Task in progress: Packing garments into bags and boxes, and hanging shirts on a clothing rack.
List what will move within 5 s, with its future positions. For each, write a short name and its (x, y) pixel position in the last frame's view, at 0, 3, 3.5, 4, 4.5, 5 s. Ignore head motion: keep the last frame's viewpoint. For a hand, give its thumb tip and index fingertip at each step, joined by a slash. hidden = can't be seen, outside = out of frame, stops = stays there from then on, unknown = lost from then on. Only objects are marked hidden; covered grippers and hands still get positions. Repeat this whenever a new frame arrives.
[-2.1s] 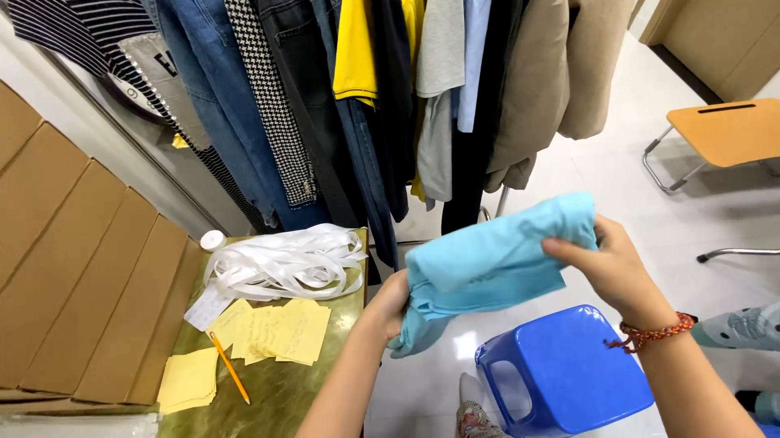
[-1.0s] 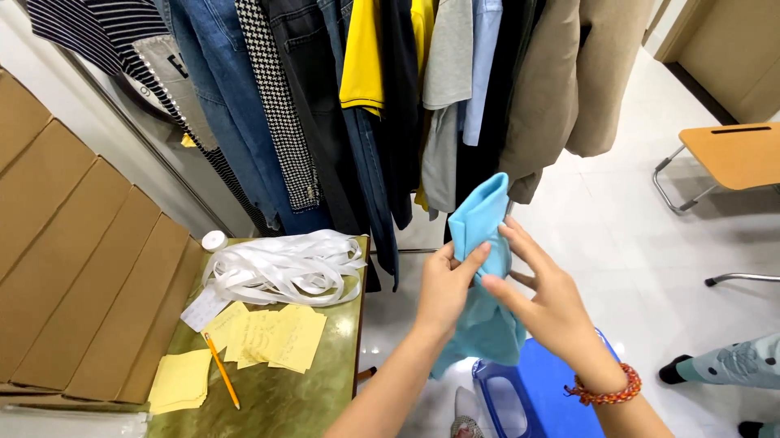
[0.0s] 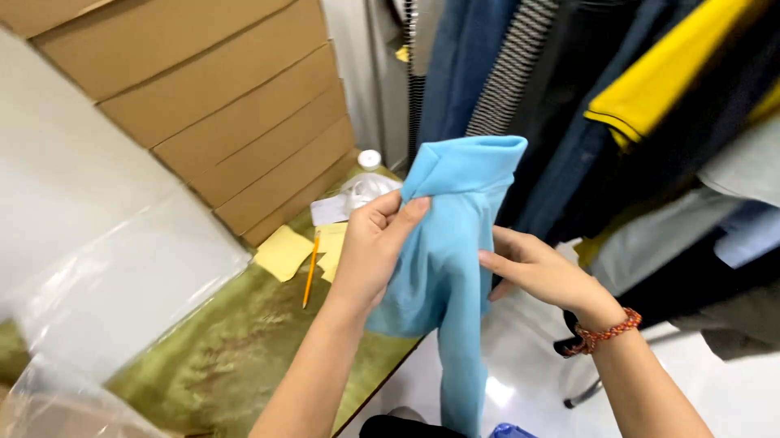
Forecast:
light blue polo shirt: (451, 249) (344, 155) (466, 297) (673, 388) (726, 350) (636, 359)
silver wire hanger: hidden outside (505, 68) outside outside outside
left hand: (428, 199)/(427, 203) (304, 152)/(321, 147) (438, 275)/(453, 255) (689, 327)/(703, 297) (683, 235)/(699, 247) (706, 255)/(715, 265)
right hand: (475, 253)/(458, 235) outside unknown

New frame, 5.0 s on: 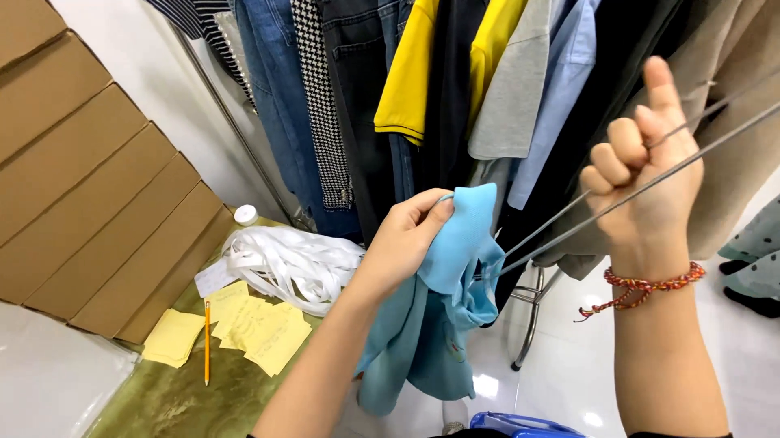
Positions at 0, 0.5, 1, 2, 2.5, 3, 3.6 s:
light blue polo shirt: (441, 298) (409, 279) (406, 262) (497, 284) (519, 291) (477, 301) (480, 304)
silver wire hanger: (634, 183) (466, 192) (495, 185) (506, 214) (500, 232) (500, 238) (472, 219)
left hand: (451, 201)/(469, 206) (363, 205)/(382, 200) (305, 220)/(323, 227) (400, 259)/(419, 246) (403, 260)/(403, 259) (410, 250)/(420, 242) (381, 234)/(394, 226)
right hand: (642, 114)/(655, 71) (483, 174)/(513, 126) (533, 156)/(532, 121) (536, 155)/(528, 181) (525, 162)/(513, 191) (593, 234)/(562, 224) (631, 259)/(606, 271)

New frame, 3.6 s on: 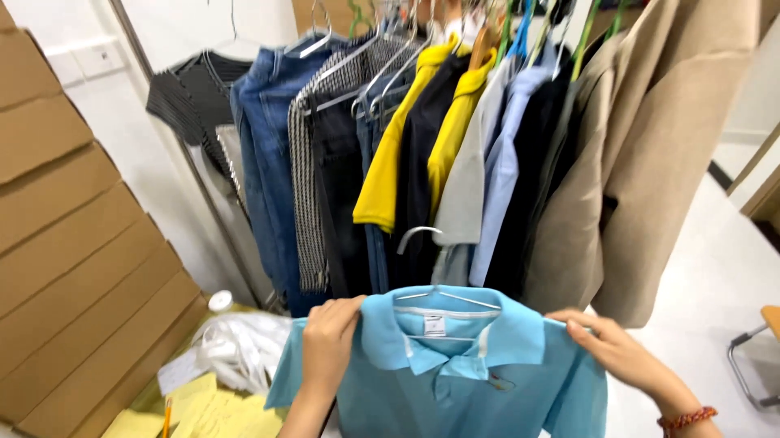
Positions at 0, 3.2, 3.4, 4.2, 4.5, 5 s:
light blue polo shirt: (445, 371) hidden (374, 188) (294, 144) (314, 138) (322, 130)
silver wire hanger: (433, 292) hidden (393, 140) (329, 12) outside outside
left hand: (355, 308)/(366, 300) (356, 118)/(371, 114) (370, 97)/(401, 111) (322, 111)/(345, 125) (327, 118)/(355, 141) (356, 138)/(346, 119)

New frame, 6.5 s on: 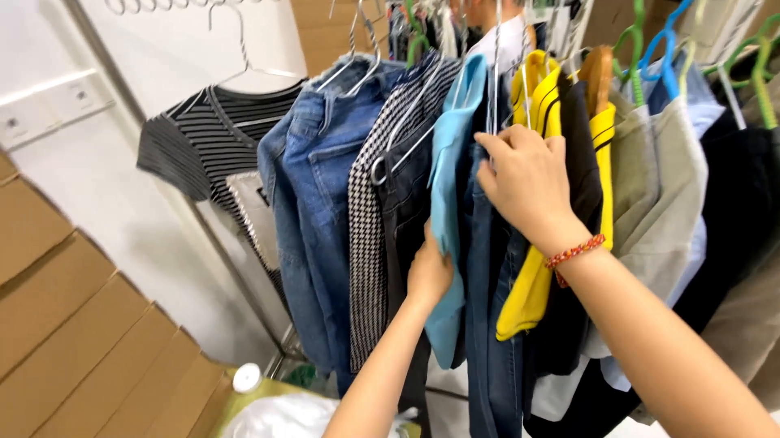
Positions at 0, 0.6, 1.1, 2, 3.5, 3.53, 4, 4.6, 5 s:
light blue polo shirt: (448, 213) (419, 251) hidden hidden hidden hidden hidden hidden hidden
left hand: (445, 253)/(432, 220) (376, 389)/(363, 362) outside unknown
right hand: (488, 165)/(479, 141) (334, 354)/(317, 352) outside outside outside outside outside outside outside

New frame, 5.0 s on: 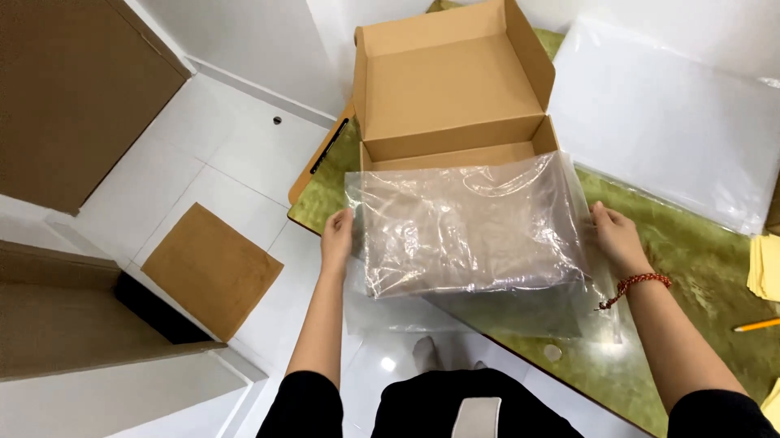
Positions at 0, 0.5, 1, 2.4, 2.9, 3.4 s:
clear plastic bag: (473, 243) (474, 229) (461, 265) (514, 338) (505, 336) (500, 333)
left hand: (350, 210)/(349, 212) (335, 198)/(336, 213) (518, 188)/(525, 168) (541, 213)/(539, 215) (527, 209)/(523, 211) (517, 197)/(515, 204)
right hand: (595, 204)/(585, 213) (598, 188)/(590, 195) (562, 222)/(557, 211) (546, 213)/(541, 218) (545, 208)/(532, 211) (529, 204)/(522, 207)

